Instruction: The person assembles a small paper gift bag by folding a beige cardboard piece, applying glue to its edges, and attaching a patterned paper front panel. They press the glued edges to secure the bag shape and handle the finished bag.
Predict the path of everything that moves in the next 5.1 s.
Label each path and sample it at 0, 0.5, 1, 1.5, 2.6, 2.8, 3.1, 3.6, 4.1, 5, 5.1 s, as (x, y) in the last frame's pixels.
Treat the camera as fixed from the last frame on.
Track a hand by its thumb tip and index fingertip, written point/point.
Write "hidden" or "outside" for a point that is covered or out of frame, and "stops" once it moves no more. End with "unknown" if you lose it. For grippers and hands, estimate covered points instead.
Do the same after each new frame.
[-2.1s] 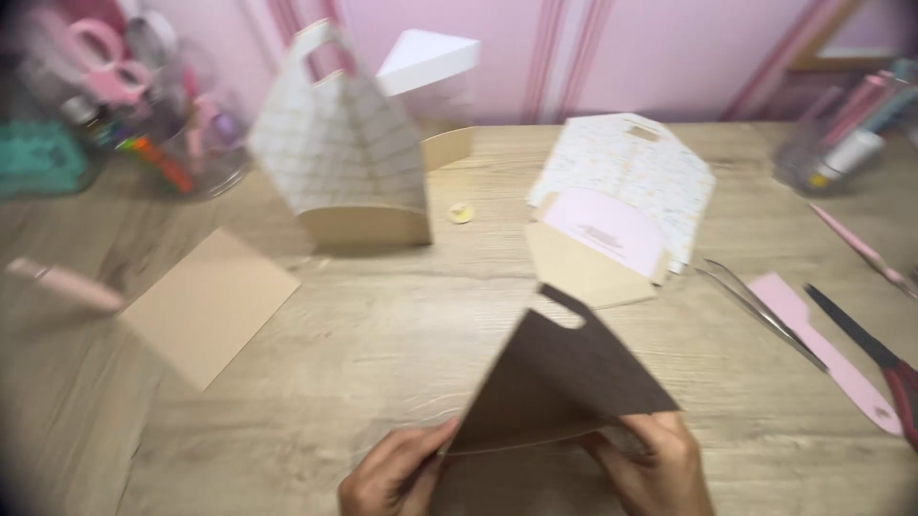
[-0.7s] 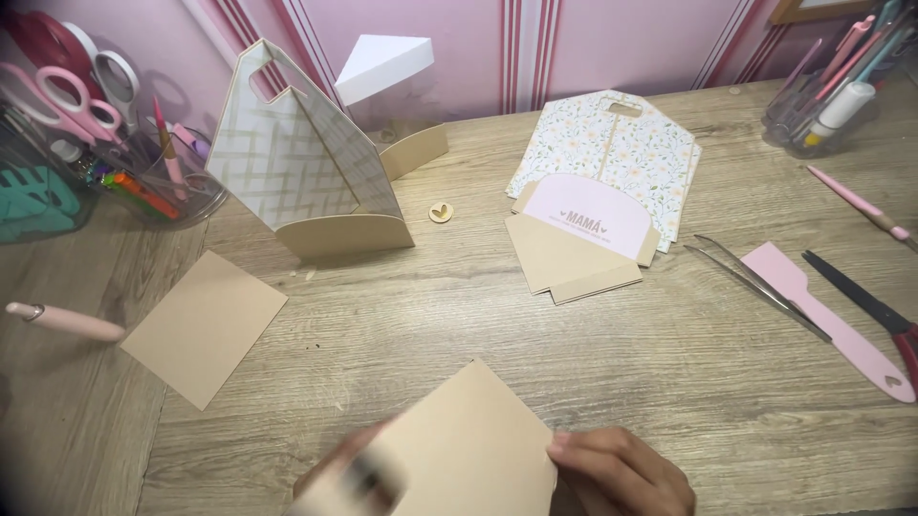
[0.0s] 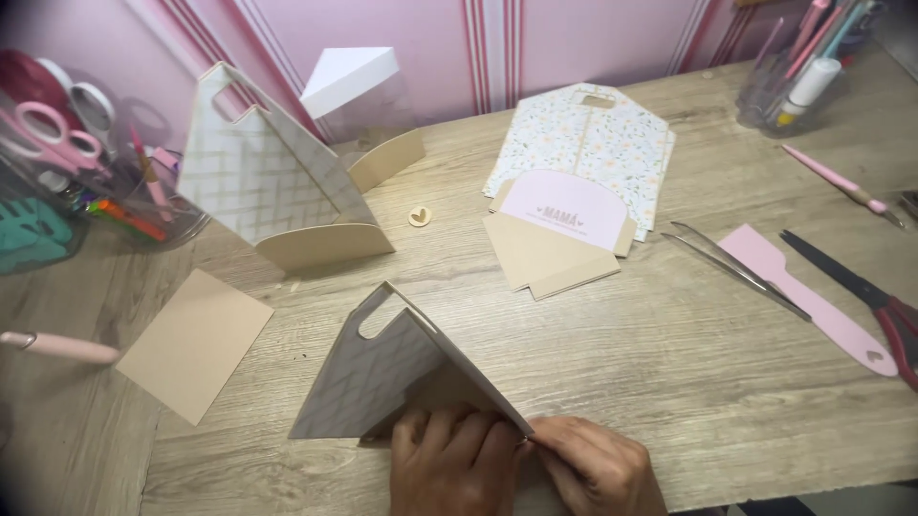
beige cardboard gift bag with plaid lining: (409, 380) (384, 401) (373, 415) (359, 422) (385, 405) (388, 403) (374, 392) (351, 381) (329, 388) (341, 409) (341, 408)
left hand: (526, 435)/(508, 438) (483, 497)/(460, 463) outside outside outside outside/(473, 507) (451, 511)/(459, 488) (443, 483)/(446, 470) (444, 482)/(442, 456) outside/(432, 449) (451, 511)/(412, 458)
right hand: (538, 441)/(525, 430) outside/(515, 357) outside/(446, 393) outside/(442, 406) outside/(458, 379) outside/(462, 369) (461, 506)/(467, 357) outside/(465, 354) (472, 506)/(481, 384) (492, 507)/(468, 362) (499, 499)/(472, 364)

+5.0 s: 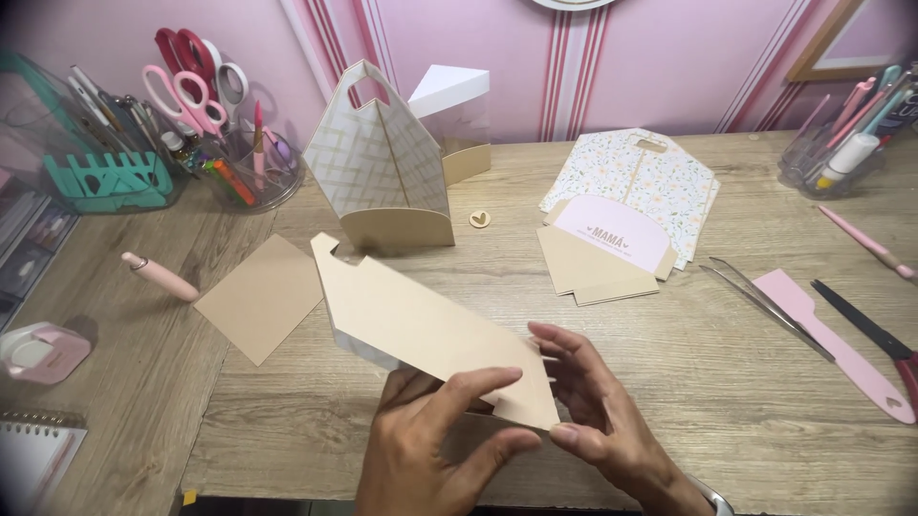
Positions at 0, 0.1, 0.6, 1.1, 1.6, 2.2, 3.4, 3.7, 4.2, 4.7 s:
beige cardboard gift bag with plaid lining: (433, 337) (433, 337) (427, 352) (437, 364) (487, 386) (452, 328) (443, 321) (441, 320) (446, 304) (506, 328)
left hand: (538, 440)/(512, 373) (525, 422)/(500, 372) (528, 429)/(542, 423) (473, 447)/(511, 416) (476, 418)/(540, 368) (524, 417)/(504, 391) (509, 416)/(544, 417) (520, 404)/(546, 410) (526, 403)/(546, 411) (520, 476)/(521, 479)
right hand: (554, 431)/(531, 328) (558, 430)/(531, 333) (549, 443)/(527, 344) (564, 440)/(524, 355) (570, 397)/(531, 341) (575, 430)/(557, 326) (562, 437)/(546, 335) (578, 430)/(543, 331) (568, 435)/(542, 328) (601, 363)/(613, 327)

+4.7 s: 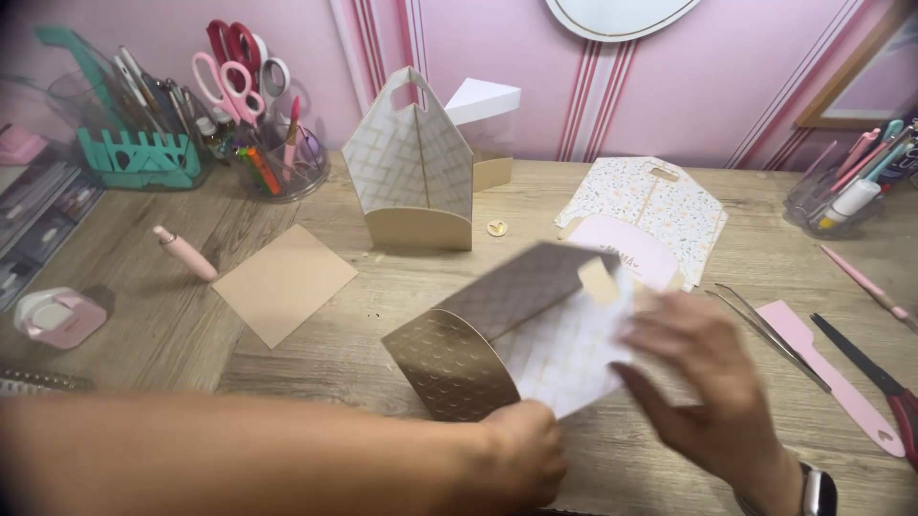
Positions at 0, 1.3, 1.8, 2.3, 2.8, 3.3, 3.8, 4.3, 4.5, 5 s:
beige cardboard gift bag with plaid lining: (516, 337) (534, 355) stops
left hand: (522, 482)/(521, 485) (466, 414)/(448, 358) (441, 402)/(444, 369) (446, 419)/(431, 399) (443, 413)/(439, 405) (426, 403)/(428, 389) (440, 390)/(429, 386) (454, 405)/(434, 389) (459, 408)/(433, 387) (458, 412)/(436, 371)
right hand: (616, 372)/(631, 337) (505, 432)/(478, 420) (494, 453)/(489, 413) (491, 448)/(486, 410) (493, 449)/(493, 411) (489, 444)/(476, 402) (493, 438)/(474, 400) (492, 445)/(474, 402) (493, 443)/(466, 406) (501, 444)/(490, 418)

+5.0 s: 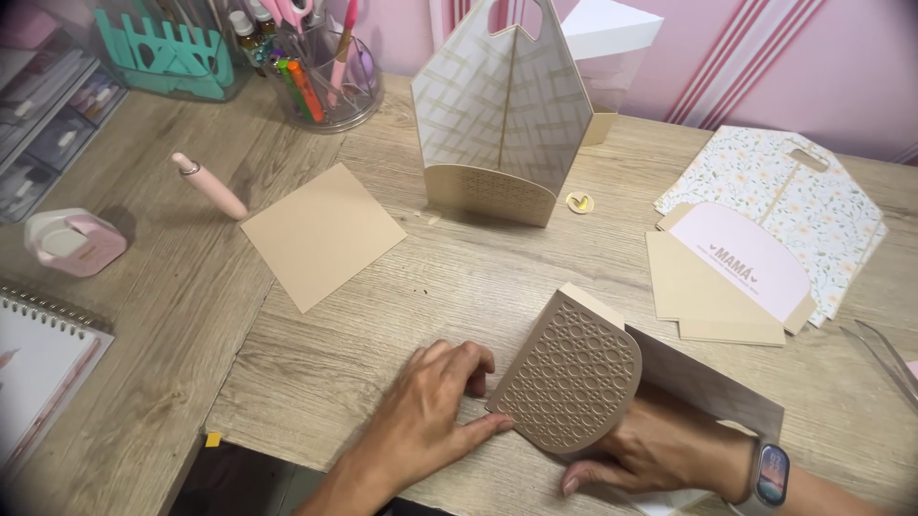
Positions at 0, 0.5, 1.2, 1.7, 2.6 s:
beige cardboard gift bag with plaid lining: (610, 381) (641, 403) (661, 397) stops
left hand: (510, 430)/(490, 376) (490, 420)/(488, 369) (541, 440)/(537, 408) (539, 433)/(540, 432) (541, 447)/(534, 445)
right hand: (562, 490)/(548, 444) (651, 510)/(630, 467) (717, 409)/(723, 356) (717, 411)/(721, 358) (723, 412)/(735, 352)

